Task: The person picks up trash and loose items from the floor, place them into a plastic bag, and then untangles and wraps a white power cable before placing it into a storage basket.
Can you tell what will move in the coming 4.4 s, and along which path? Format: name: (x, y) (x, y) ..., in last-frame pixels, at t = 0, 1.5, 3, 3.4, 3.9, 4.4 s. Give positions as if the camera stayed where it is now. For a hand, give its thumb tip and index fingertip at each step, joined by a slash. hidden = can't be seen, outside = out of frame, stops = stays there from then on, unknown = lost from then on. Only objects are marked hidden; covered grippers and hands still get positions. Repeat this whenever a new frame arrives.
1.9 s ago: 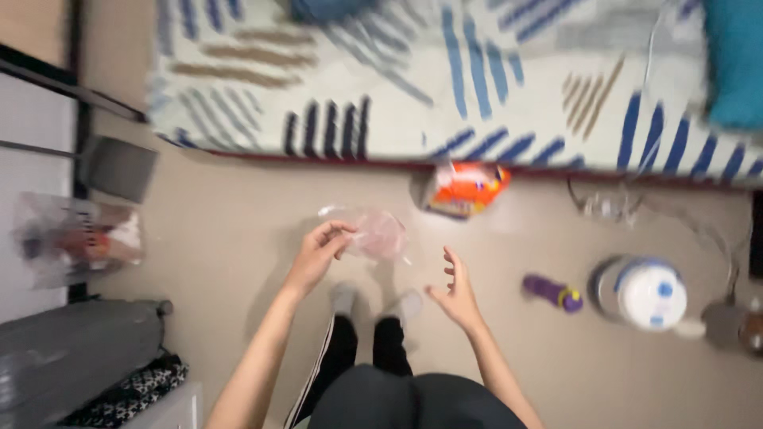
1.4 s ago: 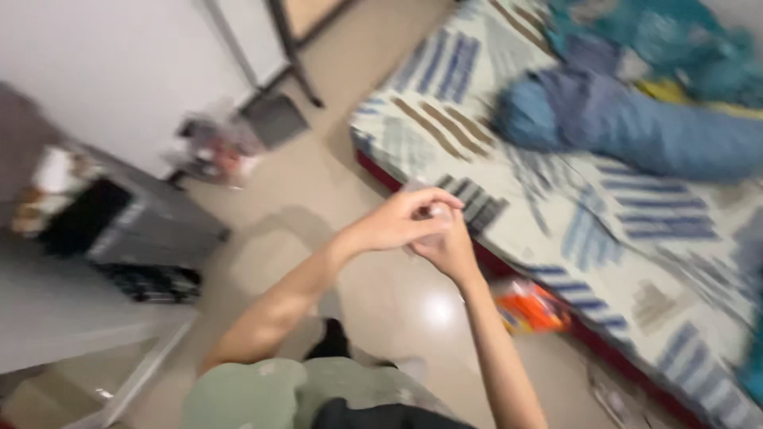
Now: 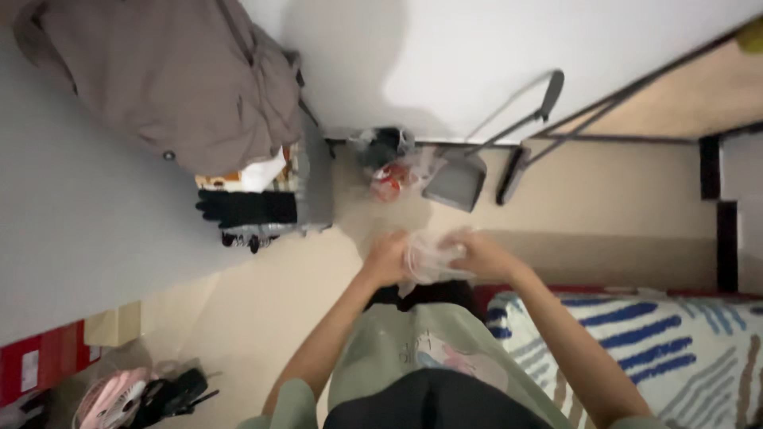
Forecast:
clear plastic wrapper: (429, 259) (411, 157) hidden hidden hidden hidden
left hand: (420, 263)/(417, 230) (393, 175)/(385, 162) (401, 423)/(400, 415) outside outside outside
right hand: (450, 265)/(439, 243) (417, 167)/(407, 149) (364, 351)/(357, 355) outside outside outside

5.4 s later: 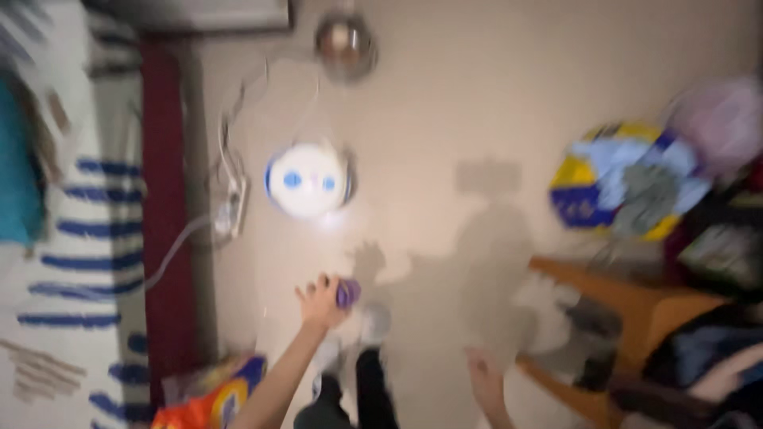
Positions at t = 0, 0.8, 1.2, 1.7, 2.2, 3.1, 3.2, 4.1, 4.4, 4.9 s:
purple water bottle with yellow band: (346, 293) outside outside hidden hidden outside outside hidden hidden hidden
left hand: (348, 312)/(337, 277) outside unknown
right hand: (471, 350)/(470, 344) (663, 34)/outside outside unknown

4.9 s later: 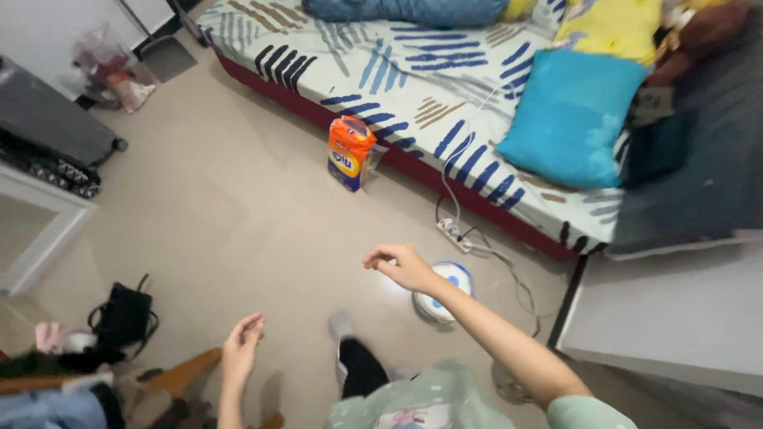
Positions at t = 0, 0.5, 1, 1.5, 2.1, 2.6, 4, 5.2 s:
white charger with thin cable: (448, 226) (448, 226) (448, 226) (448, 226) (444, 229) (449, 222) (639, 160) (462, 95)
left hand: (259, 322)/(259, 314) (280, 151)/(293, 140) (334, 120)/(346, 120) (396, 171)/(405, 172) (437, 232)/(447, 221) (440, 232)/(446, 226) (531, 182)/(512, 190) (437, 127)/(436, 131)
right hand: (381, 263)/(370, 261) (416, 199)/(410, 196) (414, 172)/(411, 171) (425, 219)/(425, 218) (437, 233)/(448, 237) (446, 224)/(454, 226) (645, 104)/(671, 105) (439, 194)/(441, 195)

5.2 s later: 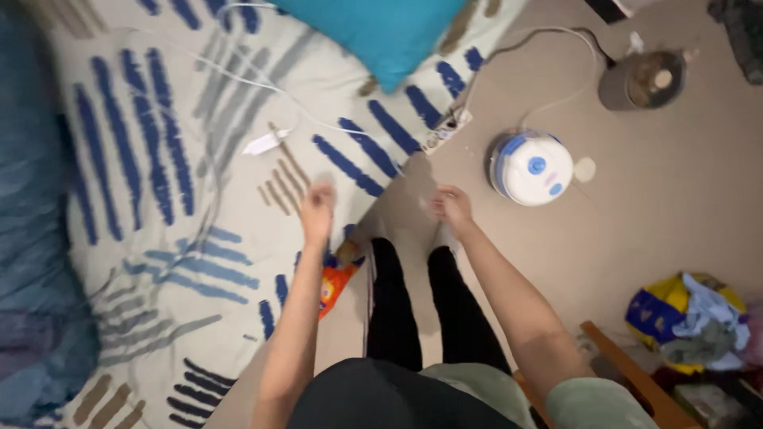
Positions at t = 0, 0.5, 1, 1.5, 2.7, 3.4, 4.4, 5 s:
thick white power cable with plug: (334, 125) (334, 125) (337, 177) (358, 147) (157, 104) (218, 252) (127, 340) outside
left hand: (325, 190)/(328, 188) (436, 193)/(435, 175) (433, 174)/(435, 152) (437, 178)/(442, 153) (184, 270)/(179, 277) (161, 287)/(169, 273) (82, 373)/(72, 343) outside
right hand: (439, 193)/(436, 186) (454, 163)/(460, 149) (443, 147)/(447, 138) (454, 142)/(463, 131) unknown

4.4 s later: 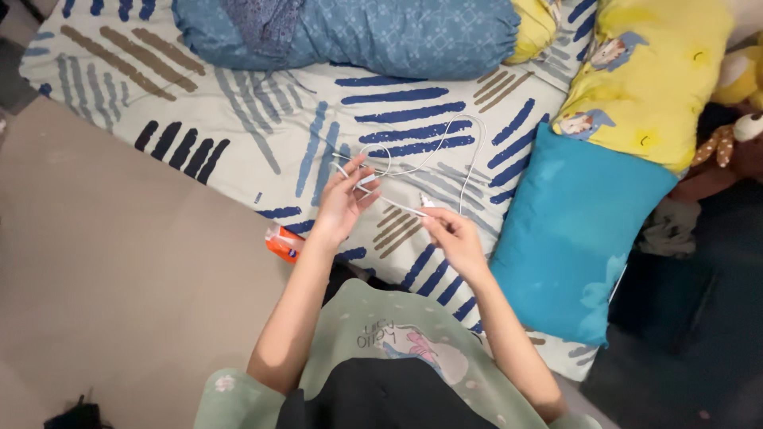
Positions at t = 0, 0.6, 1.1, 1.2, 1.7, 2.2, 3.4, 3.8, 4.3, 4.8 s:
thick white power cable with plug: (376, 193) (410, 174) (372, 169) (362, 168) (346, 167) (350, 180) (383, 189) (375, 187) (388, 174) (329, 148)
left hand: (358, 172)/(366, 158) (395, 190)/(403, 197) (375, 161)/(380, 187) (360, 155)/(351, 193) (307, 135)/(331, 159) (288, 110)/(307, 151) (356, 236)/(377, 221) (350, 222)/(364, 239) (360, 216)/(374, 222) (306, 172)/(324, 153)
right hand: (427, 222)/(419, 215) (432, 217)/(448, 194) (366, 212)/(366, 204) (361, 212)/(365, 205) (342, 202)/(344, 190) (349, 208)/(348, 200) (387, 189)/(388, 181) (356, 193)/(343, 160) (373, 179)/(369, 149) (380, 196)/(365, 186)

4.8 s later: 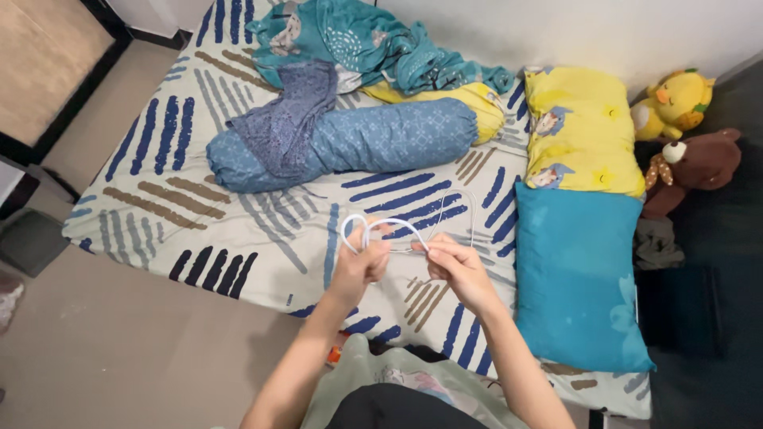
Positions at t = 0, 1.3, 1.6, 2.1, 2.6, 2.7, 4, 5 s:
thick white power cable with plug: (372, 231) (365, 249) (354, 256) (390, 239) (411, 257) (398, 253) (340, 224) (428, 261)
left hand: (383, 243)/(390, 228) (366, 226)/(370, 262) (299, 199)/(319, 234) (369, 233)/(407, 242) (425, 276)/(454, 275) (404, 261)/(433, 252) (323, 189)/(335, 211) (431, 269)/(427, 291)
right hand: (434, 254)/(418, 250) (403, 275)/(407, 270) (399, 293)/(398, 302) (419, 267)/(412, 262) (436, 215)/(433, 210) (439, 220)/(434, 211) (389, 269)/(387, 265) (458, 254)/(450, 242)

